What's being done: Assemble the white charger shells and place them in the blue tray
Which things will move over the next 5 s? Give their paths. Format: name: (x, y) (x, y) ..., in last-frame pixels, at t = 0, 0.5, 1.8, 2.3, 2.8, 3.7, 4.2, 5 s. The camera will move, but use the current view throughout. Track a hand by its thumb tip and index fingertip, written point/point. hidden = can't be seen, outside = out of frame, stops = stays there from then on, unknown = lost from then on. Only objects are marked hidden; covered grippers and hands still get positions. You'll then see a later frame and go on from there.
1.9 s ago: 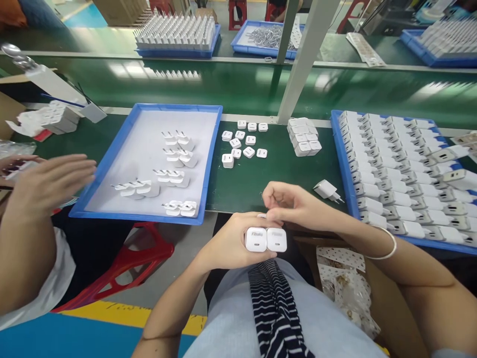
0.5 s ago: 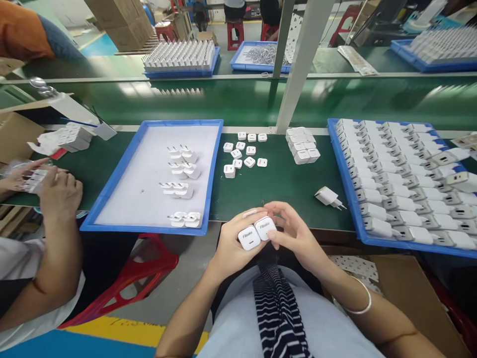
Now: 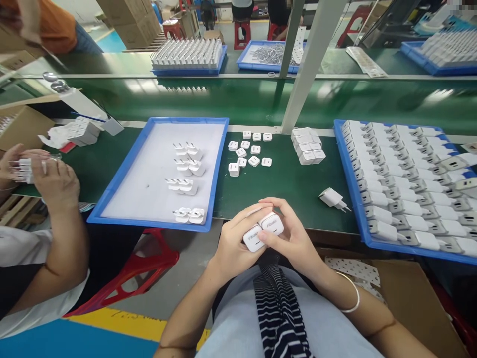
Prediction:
pair of white chargers: (263, 232) (256, 239) (152, 216) hidden hidden hidden (162, 209) (162, 209)
pair of white chargers: hidden hidden hidden (381, 210) (381, 210) (389, 208) (287, 211) (278, 250)
left hand: (269, 233)/(274, 210) (272, 245)/(271, 217) (130, 216)/(142, 204) unknown
right hand: (257, 234)/(261, 206) (269, 223)/(246, 226) (139, 229)/(134, 213) (322, 249)/(299, 216) (392, 238)/(402, 205) (391, 232)/(400, 194) (283, 227)/(305, 204) (273, 225)/(275, 225)

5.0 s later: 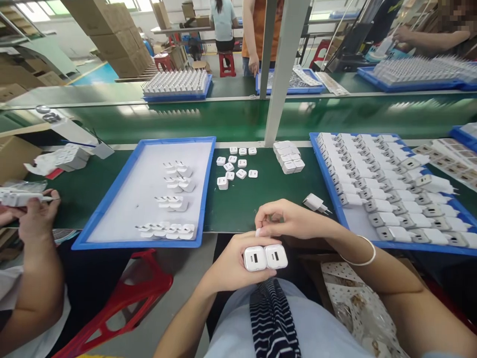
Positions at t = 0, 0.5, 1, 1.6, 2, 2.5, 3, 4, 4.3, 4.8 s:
pair of white chargers: (265, 258) (261, 248) (264, 253) (258, 243) (258, 244) (264, 238) (262, 233) (231, 234) (233, 234) (237, 232)
white charger end cap: (260, 232) (257, 223) (261, 225) (266, 236) (266, 237) (272, 232) (269, 228) (238, 229) (240, 229) (244, 228)
left hand: (276, 272)/(282, 249) (271, 260)/(274, 239) (272, 264)/(277, 243) (267, 248)/(272, 225) (266, 248)/(273, 227) (269, 243)/(274, 224) (272, 240)/(272, 222) (243, 239)/(242, 222) (244, 239)/(243, 222) (248, 237)/(247, 220)
right hand: (259, 234)/(261, 233) (259, 223)/(261, 225) (260, 229)/(267, 228) (266, 238)/(263, 233) (263, 238)/(263, 234) (267, 233)/(275, 224) (267, 224)/(274, 223) (253, 176)/(253, 169) (254, 178)/(253, 173) (252, 180)/(253, 175)

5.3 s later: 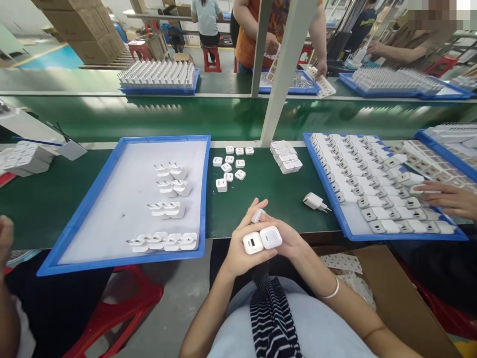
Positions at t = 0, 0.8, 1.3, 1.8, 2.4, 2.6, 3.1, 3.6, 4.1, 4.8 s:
pair of white chargers: (262, 240) (263, 243) (264, 245) (268, 250) (275, 249) (277, 251) (279, 252) stops
white charger end cap: (271, 237) (273, 241) (274, 243) (280, 248) hidden hidden hidden hidden hidden hidden
white charger end cap: hidden hidden (269, 227) (274, 226) (271, 248) (271, 251) (272, 254) stops

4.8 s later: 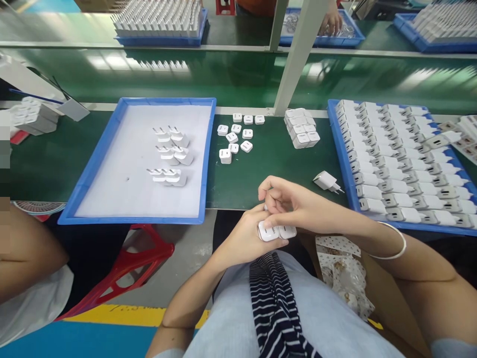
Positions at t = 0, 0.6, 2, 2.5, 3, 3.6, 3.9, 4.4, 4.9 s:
pair of white chargers: (277, 231) (267, 222) (187, 205) (188, 198) stops
pair of white chargers: hidden hidden hidden hidden (367, 193) (368, 192) (360, 186) (273, 200) (267, 231)
white charger end cap: (268, 231) (259, 226) hidden hidden hidden hidden hidden hidden hidden
left hand: (291, 243)/(286, 231) (286, 233)/(285, 207) (174, 230)/(148, 213) unknown
right hand: (265, 222)/(268, 204) (268, 242)/(264, 226) (184, 219)/(173, 190) (333, 183)/(336, 152) (366, 206)/(361, 180) (368, 205)/(371, 180) (339, 200)/(378, 175) (273, 223)/(292, 190) (270, 204)/(271, 201)

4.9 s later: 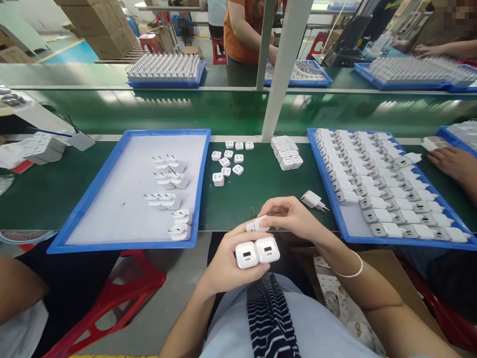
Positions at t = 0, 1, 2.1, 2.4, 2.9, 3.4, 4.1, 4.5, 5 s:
pair of white chargers: (257, 253) (262, 256) (265, 259) (267, 260) (268, 261) (267, 260) (259, 263) (255, 251) (273, 258)
white charger end cap: (262, 224) (274, 255) (276, 258) (277, 259) (278, 260) (277, 259) (270, 263) (264, 249) (285, 258)
white charger end cap: hidden hidden hidden hidden hidden hidden (273, 235) (276, 225) (263, 256)
left hand: (268, 266)/(275, 241) (271, 272)/(276, 261) (270, 272)/(283, 253) (270, 273)/(285, 257) (269, 273)/(286, 255) (270, 272)/(285, 253) (268, 281)/(279, 255) (269, 268)/(272, 241) (281, 273)/(279, 258)
right hand: (259, 225)/(261, 222) (270, 258)/(265, 261) (271, 260)/(272, 240) (271, 262)/(275, 239) (271, 266)/(277, 237) (270, 265)/(274, 236) (272, 239)/(272, 240) (275, 225)/(274, 219) (259, 258)/(254, 263)

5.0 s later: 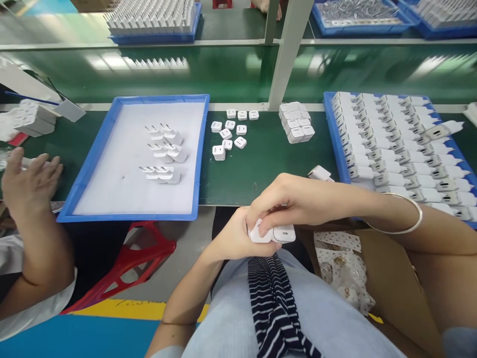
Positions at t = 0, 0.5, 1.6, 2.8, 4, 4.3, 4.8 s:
pair of white chargers: (271, 233) (274, 233) (279, 239) (264, 218) (212, 240) (173, 196) (173, 194)
white charger end cap: (284, 233) (287, 234) (291, 241) (274, 214) (219, 232) hidden hidden
white charger end cap: (260, 231) (263, 231) (267, 237) (253, 222) (198, 252) hidden hidden
left hand: (279, 246)/(278, 233) (281, 251)/(278, 235) (288, 258)/(283, 238) (273, 226)/(284, 202) (224, 238)/(209, 211) (158, 230)/(120, 218) unknown
right hand: (256, 232)/(251, 237) (261, 232)/(255, 235) (265, 237)/(270, 223) (268, 215)/(260, 180) (219, 220)/(204, 219) (165, 219)/(160, 175) (239, 194)/(227, 153)

